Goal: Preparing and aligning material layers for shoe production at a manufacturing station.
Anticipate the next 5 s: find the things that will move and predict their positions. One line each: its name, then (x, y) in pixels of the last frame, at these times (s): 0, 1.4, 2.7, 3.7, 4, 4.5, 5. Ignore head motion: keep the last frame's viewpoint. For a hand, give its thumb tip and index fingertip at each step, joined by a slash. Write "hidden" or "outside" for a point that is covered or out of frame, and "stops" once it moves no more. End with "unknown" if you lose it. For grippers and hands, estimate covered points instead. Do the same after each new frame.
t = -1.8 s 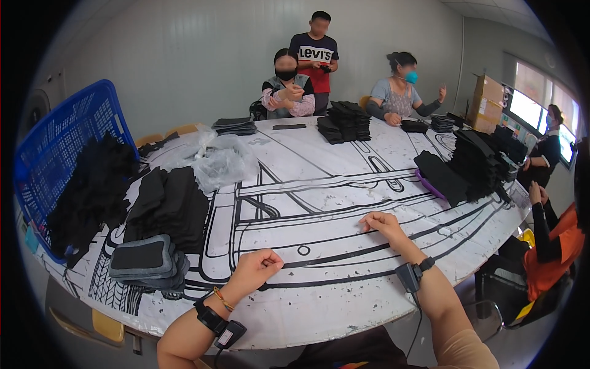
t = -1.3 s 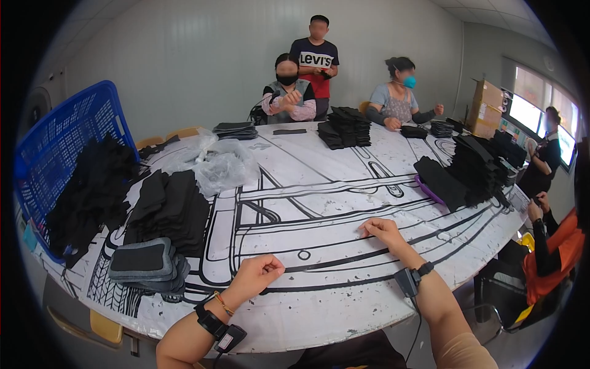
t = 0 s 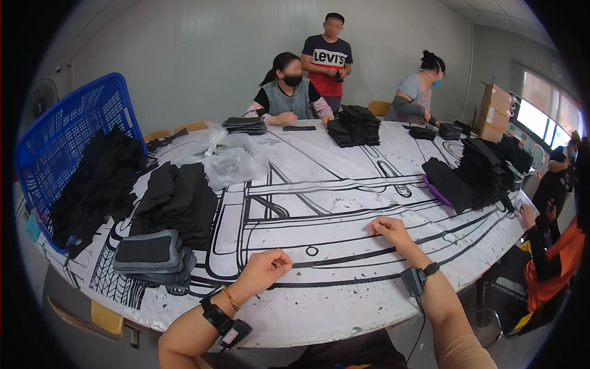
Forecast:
left hand: (290, 267)/(290, 265) (291, 268)/(291, 264) (283, 264)/(282, 262) (278, 267)/(278, 259) (283, 268)/(283, 261) (281, 273)/(279, 267) (277, 269)/(280, 263)
right hand: (374, 225)/(369, 229) (376, 224)/(373, 229) (385, 212)/(379, 214) (393, 201)/(390, 197) (410, 186)/(409, 180) (424, 190)/(424, 182) (424, 196)/(424, 191)

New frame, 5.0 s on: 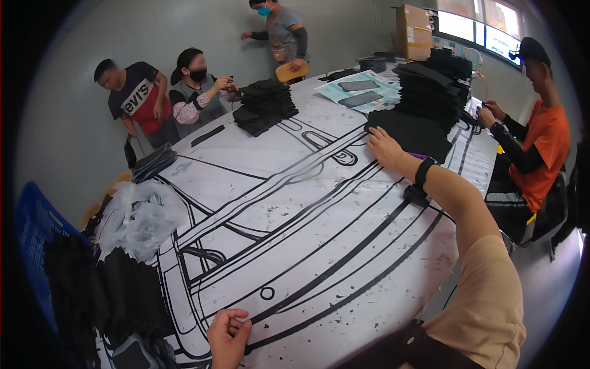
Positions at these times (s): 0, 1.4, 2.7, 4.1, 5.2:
grey fabric panel: (360, 99) (360, 99) (360, 99) (342, 115) hidden
light teal printed sheet: (359, 91) (359, 91) (346, 110) stops
right hand: (372, 150)/(370, 143) (349, 134)/(352, 132) (353, 138)/(355, 137) (333, 131)/(335, 130) (325, 131)/(322, 124)

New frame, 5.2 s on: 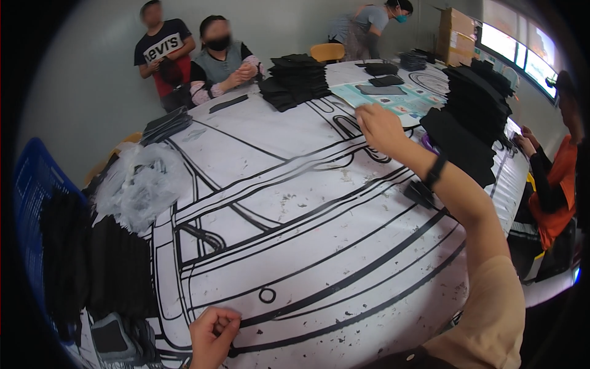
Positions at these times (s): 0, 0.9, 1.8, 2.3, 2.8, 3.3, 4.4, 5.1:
black fabric panel: hidden hidden hidden (85, 270) (85, 265) (44, 252) (233, 276) (172, 258)
left hand: (237, 320)/(235, 316) (240, 303)/(240, 298) (111, 282)/(100, 276) (107, 271)/(90, 266) (97, 267)/(92, 272) (59, 306)/(56, 298) (166, 301)/(183, 303) (129, 295)/(144, 296)
right hand: (362, 119)/(359, 111) outside/(259, 368) (352, 244)/(346, 243) (358, 219)/(349, 218) (375, 207)/(364, 196) (379, 207)/(369, 194) (331, 255)/(318, 210) (265, 101)/(263, 50)

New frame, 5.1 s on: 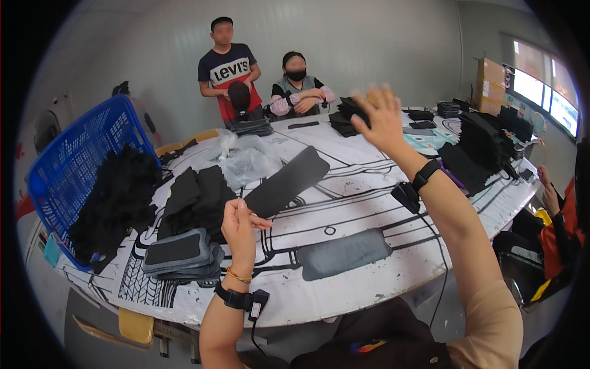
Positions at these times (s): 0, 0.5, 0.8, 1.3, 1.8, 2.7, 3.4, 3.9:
black fabric panel: (287, 184) (307, 233) (307, 233) (307, 233) (306, 233) (315, 220) (343, 236) (345, 245)
left hand: (240, 202)/(248, 207) (266, 208)/(258, 192) (384, 237)/(378, 196) (272, 207)/(263, 185) (278, 230)/(270, 222) (277, 217)/(274, 215) (303, 239)/(293, 229) (311, 254)/(306, 246)
right hand: (352, 120)/(354, 96) (331, 166)/(329, 158) (316, 177)/(314, 165) (360, 137)/(350, 116) (390, 213)/(385, 204) (382, 218)/(376, 211) (392, 228)/(390, 237) (390, 238)/(389, 243)

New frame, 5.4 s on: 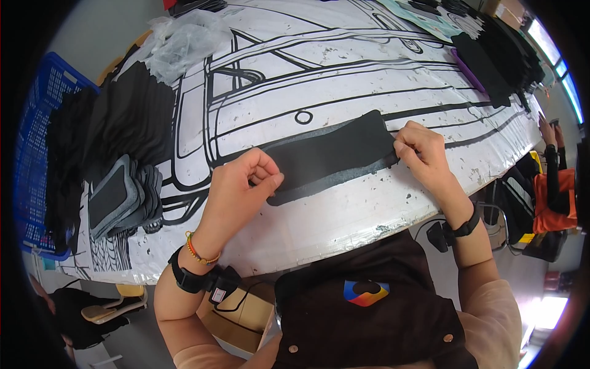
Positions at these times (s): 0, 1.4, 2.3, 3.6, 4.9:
left hand: (278, 178)/(274, 176) (271, 165)/(268, 169) (274, 163)/(259, 156) (282, 183)/(280, 167) (267, 187)/(274, 178)
right hand: (399, 145)/(401, 148) (395, 145)/(397, 146) (398, 147)/(399, 148) (398, 138)/(391, 127) (396, 144)/(389, 132)

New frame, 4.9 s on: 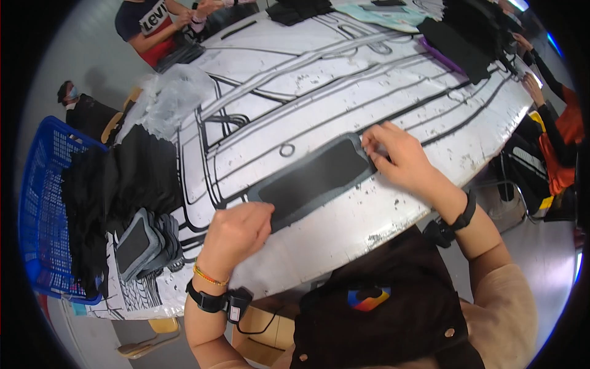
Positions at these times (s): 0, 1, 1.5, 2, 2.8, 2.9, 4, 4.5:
black fabric panel: (312, 179) (298, 205) (208, 132) (179, 110) (238, 126) (240, 124) (300, 157) (307, 178)
left hand: (267, 218)/(271, 210) (239, 210)/(240, 205) (200, 174)/(205, 173) (175, 169)/(179, 168) (189, 175)/(193, 173) (190, 175)/(194, 173) (237, 179)/(234, 172) (258, 201)/(250, 184)
right hand: (379, 154)/(369, 145) (377, 166)/(367, 164) (377, 163)/(362, 159) (377, 153)/(365, 136) (383, 142)/(374, 134) (380, 144)/(371, 138) (361, 142)/(378, 150) (370, 168)/(385, 170)

